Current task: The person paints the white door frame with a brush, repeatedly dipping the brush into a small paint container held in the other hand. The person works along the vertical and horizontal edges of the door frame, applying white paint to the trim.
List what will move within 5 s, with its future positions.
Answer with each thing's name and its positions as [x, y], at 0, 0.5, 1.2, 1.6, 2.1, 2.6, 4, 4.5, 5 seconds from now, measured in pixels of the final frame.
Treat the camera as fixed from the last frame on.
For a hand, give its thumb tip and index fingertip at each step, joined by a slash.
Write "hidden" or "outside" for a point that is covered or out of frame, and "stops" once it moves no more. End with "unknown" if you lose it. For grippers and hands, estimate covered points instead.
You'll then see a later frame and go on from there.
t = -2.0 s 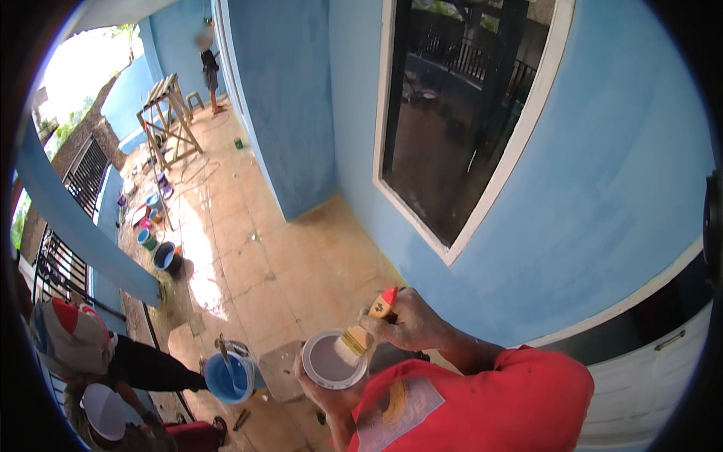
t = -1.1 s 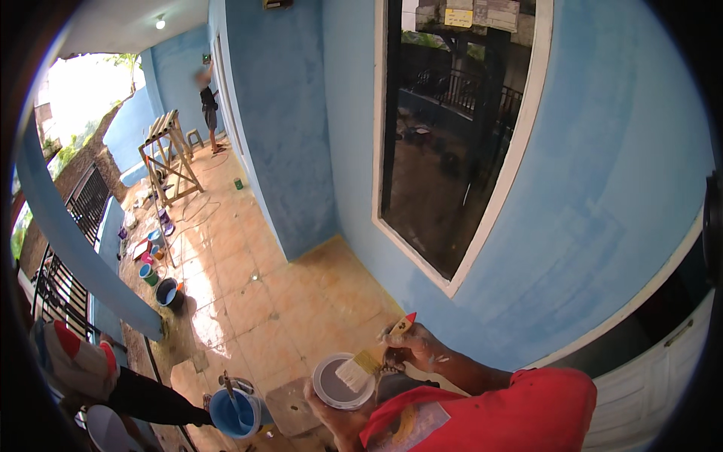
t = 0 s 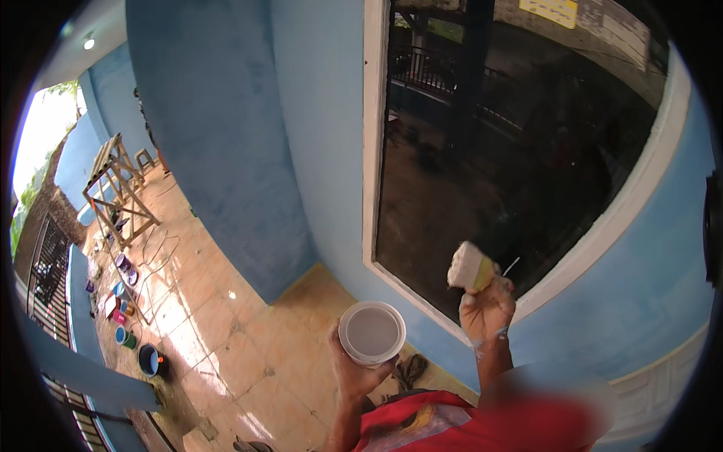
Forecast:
small can of white paint: [372, 332] [321, 244] [320, 237] [313, 234] [380, 285] [467, 381] [606, 405] [593, 409] [593, 413]
wooden paintbrush with red tip: [479, 275] [426, 138] [405, 250] [391, 227] [443, 351] outside hidden hidden hidden
left hand: [391, 355]/[345, 323] [324, 266]/[307, 225] [319, 256]/[319, 219] [315, 255]/[322, 225] [364, 312]/[396, 273] [445, 404]/[484, 378] [603, 423]/[608, 398] [590, 428]/[592, 401] [596, 433]/[593, 406]
right hand: [497, 282]/[494, 265] [426, 153]/[441, 140] [407, 264]/[406, 238] [401, 240]/[400, 223] [444, 366]/[456, 347] outside unknown

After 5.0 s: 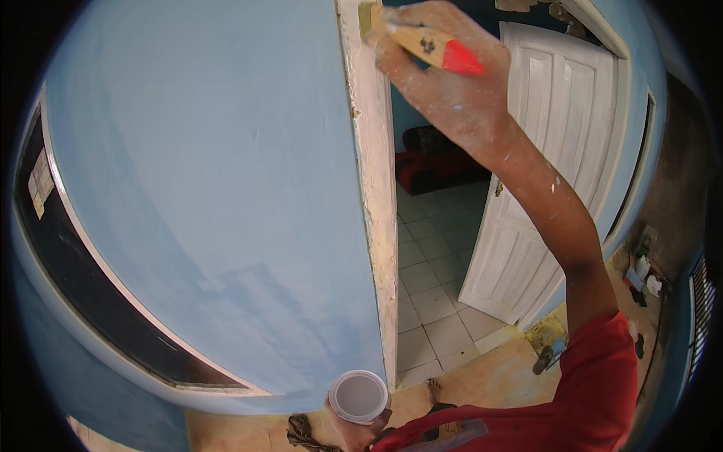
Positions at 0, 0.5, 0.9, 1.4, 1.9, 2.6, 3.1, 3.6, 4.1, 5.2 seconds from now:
small can of white paint: [359, 397] [359, 404] [357, 407] [358, 412] [360, 414] [357, 416] [347, 416] [355, 412] [355, 409] [380, 389]
wooden paintbrush with red tip: [401, 33] [392, 141] [394, 189] [390, 241] [395, 284] [402, 221] [413, 246] [422, 307] [407, 275] [440, 333]
left hand: [397, 410]/[361, 384] [391, 416]/[349, 397] [387, 418]/[342, 399] [386, 421]/[342, 405] [387, 427]/[341, 405] [385, 427]/[340, 408] [377, 429]/[333, 411] [383, 423]/[348, 405] [383, 424]/[342, 403] [398, 405]/[353, 380]
right hand: [385, 43]/[392, 24] [379, 152]/[387, 130] [384, 200]/[391, 184] [385, 252]/[390, 238] [392, 294]/[394, 285] [394, 225]/[399, 217] [406, 251]/[411, 242] [421, 314]/[425, 307] [404, 292]/[408, 275] [434, 342]/[441, 331]

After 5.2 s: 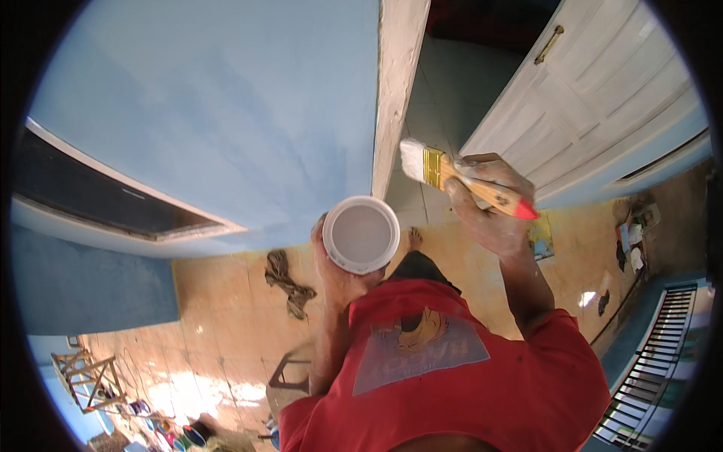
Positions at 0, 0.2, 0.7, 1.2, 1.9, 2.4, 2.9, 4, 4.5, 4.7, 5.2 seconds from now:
small can of white paint: [361, 234] [371, 236] [383, 236] [378, 222] [369, 218] [369, 205] [369, 206] [355, 218] [348, 217] [362, 216] [354, 221]
wooden paintbrush with red tip: [458, 177] [437, 228] [404, 224] [402, 221] [427, 196] [441, 183] hidden hidden hidden hidden hidden
left hand: [379, 260]/[331, 217] [390, 260]/[342, 213] [402, 263]/[352, 213] [396, 249]/[350, 203] [389, 243]/[339, 199] [392, 233]/[346, 191] [395, 238]/[345, 195] [389, 242]/[333, 206] [388, 245]/[329, 205] [396, 246]/[340, 205] [390, 250]/[335, 210]
right hand: [445, 187]/[460, 174] [422, 239]/[434, 218] [396, 238]/[400, 222] [393, 235]/[393, 217] [430, 194]/[427, 188] [459, 175]/[447, 172] unknown

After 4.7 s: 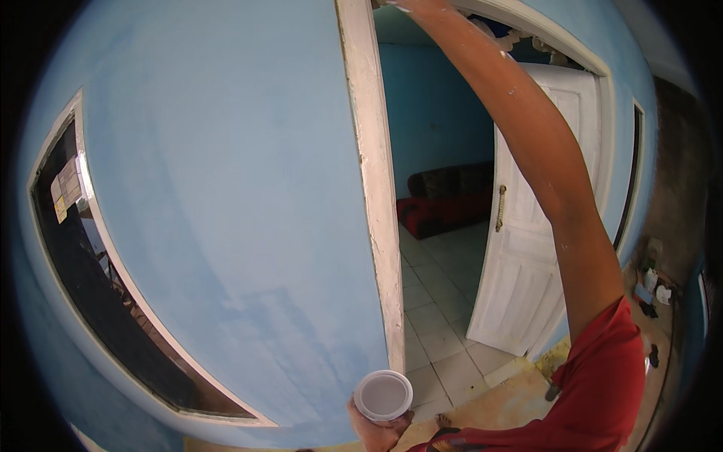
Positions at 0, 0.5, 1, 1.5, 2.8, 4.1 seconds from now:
small can of white paint: [383, 397] [378, 400] [382, 404] [382, 408] [371, 412] [362, 415]
wooden paintbrush with red tip: [351, 6] [366, 17] [373, 74] [394, 114] [419, 194] [433, 188]
left hand: [412, 410]/[366, 392] [408, 413]/[363, 395] [411, 417]/[365, 398] [412, 420]/[365, 401] [403, 427]/[352, 408] [396, 427]/[351, 408]
right hand: outside [362, 14]/[378, 20] [356, 90]/[369, 79] [380, 114]/[392, 105] [409, 194]/[418, 185] [420, 198]/[426, 191]

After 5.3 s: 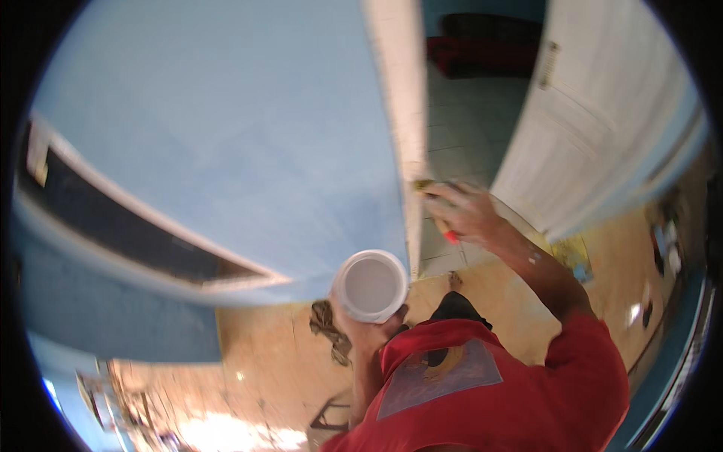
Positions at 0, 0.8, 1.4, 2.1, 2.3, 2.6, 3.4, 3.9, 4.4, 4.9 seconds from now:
small can of white paint: [372, 285] [396, 282] [419, 283] [416, 284] [407, 291] [407, 294] [397, 308] [391, 320] [410, 336] [351, 360]
wooden paintbrush with red tip: [432, 203] [480, 195] [447, 275] [421, 276] [423, 280] [412, 285] [395, 314] [426, 271] [452, 264] [381, 295]
left hand: [403, 307]/[354, 273] [414, 311]/[362, 272] [429, 309]/[385, 266] [431, 310]/[379, 270] [433, 316]/[377, 273] [431, 316]/[374, 274] [418, 327]/[359, 301] [420, 339]/[356, 325] [436, 351]/[372, 344] [380, 371]/[318, 366]
right hand: [437, 209]/[429, 198] [475, 199]/[481, 190] [444, 286]/[448, 262] [413, 293]/[416, 276] [410, 296]/[411, 276] [404, 301]/[409, 285] [390, 329]/[383, 311] [427, 273]/[424, 258] [449, 259]/[447, 253] [375, 277]/[373, 283]

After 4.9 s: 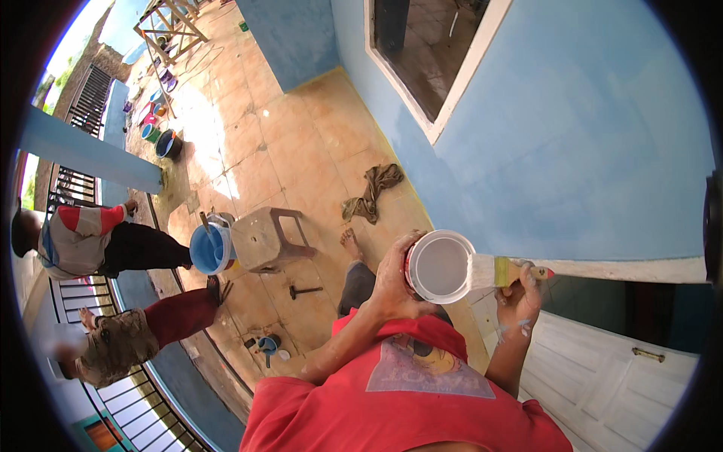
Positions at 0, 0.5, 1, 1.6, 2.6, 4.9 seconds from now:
small can of white paint: [441, 267] [350, 137] [311, 66] [288, 8] [286, 12] hidden
wooden paintbrush with red tip: [512, 272] [421, 139] [377, 44] outside outside hidden
left hand: [435, 298]/[420, 234] [351, 169]/[326, 115] [322, 80]/[299, 58] [300, 18]/[288, 5] [297, 22]/[287, 9] unknown
right hand: [531, 265]/[519, 261] [441, 128]/[425, 130] [394, 39]/[385, 40] outside outside unknown

